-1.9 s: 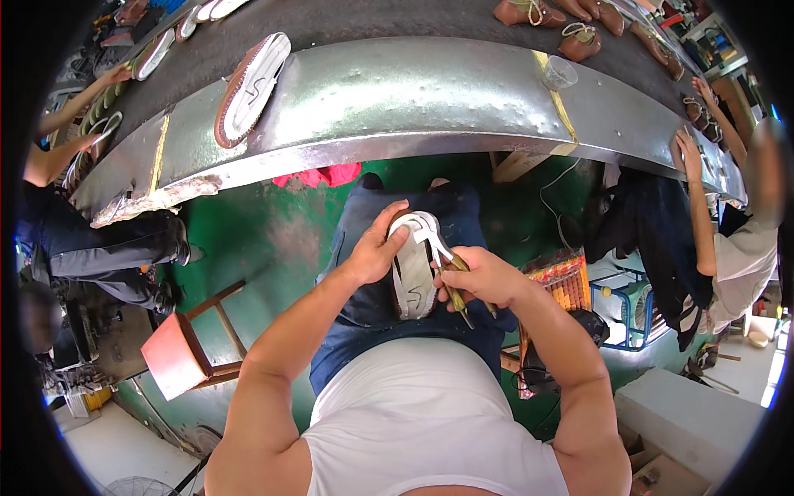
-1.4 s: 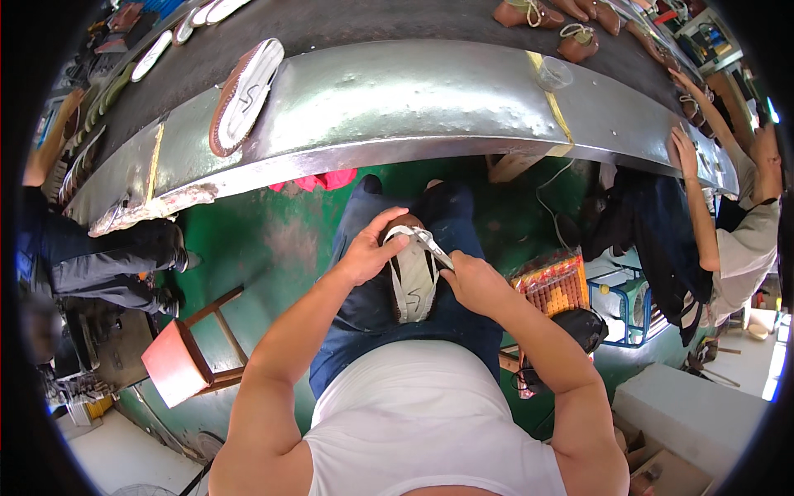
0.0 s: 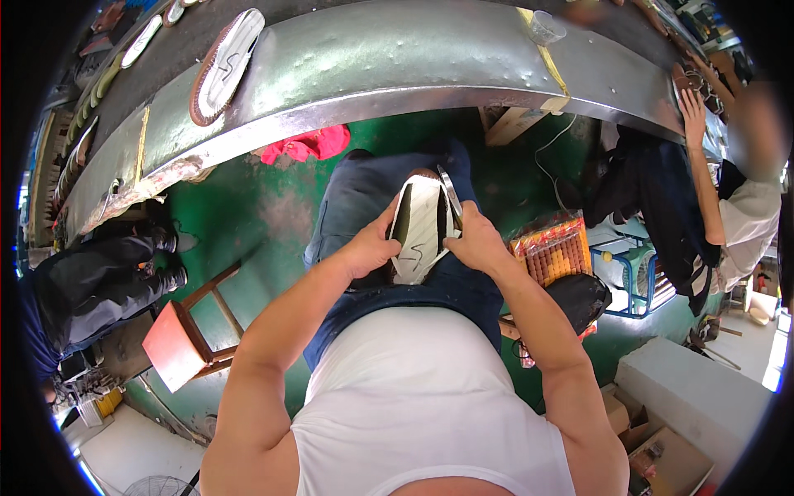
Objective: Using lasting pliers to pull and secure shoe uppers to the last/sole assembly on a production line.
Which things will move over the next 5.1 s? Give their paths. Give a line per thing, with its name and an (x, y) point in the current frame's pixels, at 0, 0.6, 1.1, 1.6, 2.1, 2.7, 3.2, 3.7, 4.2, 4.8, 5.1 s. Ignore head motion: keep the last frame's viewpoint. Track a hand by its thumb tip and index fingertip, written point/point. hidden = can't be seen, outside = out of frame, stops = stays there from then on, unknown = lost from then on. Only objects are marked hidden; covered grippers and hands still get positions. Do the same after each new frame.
metal lasting pliers: (455, 208) (448, 251) (448, 234) (475, 223) (458, 216) (492, 216) (454, 247) (434, 241) (457, 217) (450, 265) (450, 271)
brown shoe with white insole: (421, 229) (427, 225) (418, 220) (422, 217) (419, 224) (402, 191) (414, 231) (408, 235) (414, 231) stops
left hand: (403, 248)/(405, 197) (396, 231)/(404, 223) (392, 225)/(392, 210) (410, 239)/(415, 206) (412, 257)/(387, 222) (404, 191)/(385, 147) (390, 207)/(410, 204) (385, 217)/(405, 208) (416, 213)/(415, 206) (421, 220)/(423, 212) (424, 222)/(423, 210)
right hand: (450, 238)/(465, 215) (469, 261)/(463, 249) (464, 245)/(458, 230) (482, 239)/(489, 234) (457, 228)/(467, 235) (485, 220)/(484, 228) (465, 271)/(464, 257) (443, 261)/(454, 255) (459, 235)/(466, 247) (458, 279)/(472, 274) (458, 285)/(469, 276)

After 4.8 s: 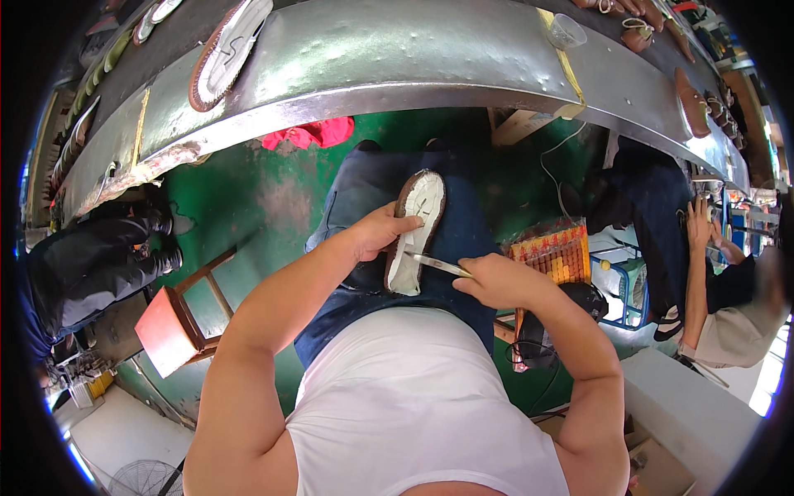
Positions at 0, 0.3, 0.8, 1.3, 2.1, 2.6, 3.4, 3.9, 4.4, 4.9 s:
metal lasting pliers: (449, 268) (448, 274) (443, 270) (452, 296) (468, 231) (458, 229) (465, 219) (443, 235) (429, 225) (437, 225)
brown shoe with white insole: (414, 232) (417, 233) (414, 232) (421, 229) (383, 163) outside stops
brown shoe with white insole: (230, 51) (230, 51) (230, 51) (230, 51) (230, 51) (230, 51) (388, 223) (405, 229) (397, 228) (398, 228)
left hand: (422, 220)/(424, 211) (425, 222)/(424, 209) (422, 221)/(421, 208) (420, 244)/(407, 210) (342, 195)/(363, 155) outside (391, 208)/(374, 159) (397, 204)/(394, 164) (381, 193)/(382, 167) (383, 194)/(387, 167)
right hand: (456, 282)/(470, 278) (456, 289)/(467, 280) (448, 283)/(459, 276) (455, 304)/(468, 292) (472, 241)/(469, 252) (460, 235)/(457, 250) (463, 245)/(461, 236) (443, 251)/(432, 253) (425, 243)/(425, 245) (439, 242)/(448, 236)

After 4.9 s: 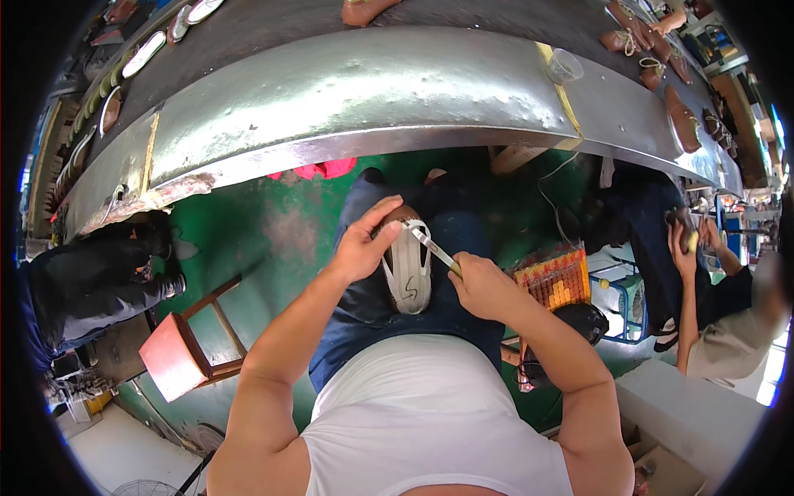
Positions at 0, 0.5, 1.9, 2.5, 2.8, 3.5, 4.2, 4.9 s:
metal lasting pliers: (445, 258) (444, 241) (463, 216) (463, 238) (461, 240) (454, 281) (458, 253) (456, 246)
brown shoe with white insole: (407, 260) (411, 256) (435, 258) (427, 258) (424, 258) (433, 258) (433, 253) (429, 253)
left hand: (395, 229)/(398, 202) (402, 232)/(398, 195) (364, 201)/(370, 205) (412, 262)/(412, 243) (400, 276)/(422, 256) (410, 274)/(414, 251) (409, 249)/(410, 234) (421, 275)/(420, 238)
right hand: (448, 274)/(456, 267) (439, 260)/(444, 256) (454, 274)/(445, 259) (448, 270)/(445, 258) (450, 272)/(452, 261) (484, 296)/(479, 283) (475, 270)/(472, 242) (455, 255)/(469, 257)

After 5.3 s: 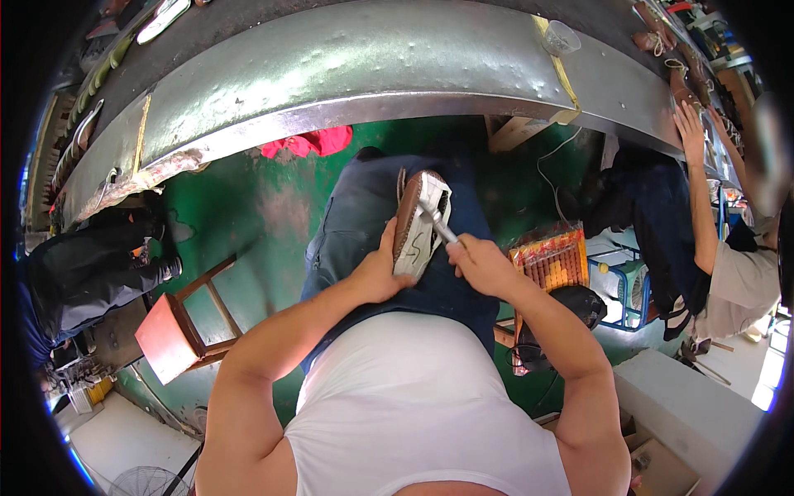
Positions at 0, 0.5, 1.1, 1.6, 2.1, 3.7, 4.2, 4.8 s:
metal lasting pliers: (448, 234) (482, 232) (453, 257) (452, 235) (436, 249) (458, 275) (451, 270) (452, 249)
left hand: (413, 273)/(393, 222) (424, 163)/(406, 141) (403, 232)/(393, 237) (395, 207)/(398, 215) (412, 207)/(416, 204) (416, 231)/(408, 209) (412, 242)/(397, 215) (424, 253)/(388, 213)
right hand: (448, 252)/(457, 260) (477, 243)/(473, 246) (461, 282)/(468, 279) (460, 261)/(472, 263) (427, 257)/(426, 270) (461, 288)/(475, 285) (453, 278)/(460, 279) (452, 259)/(467, 264)

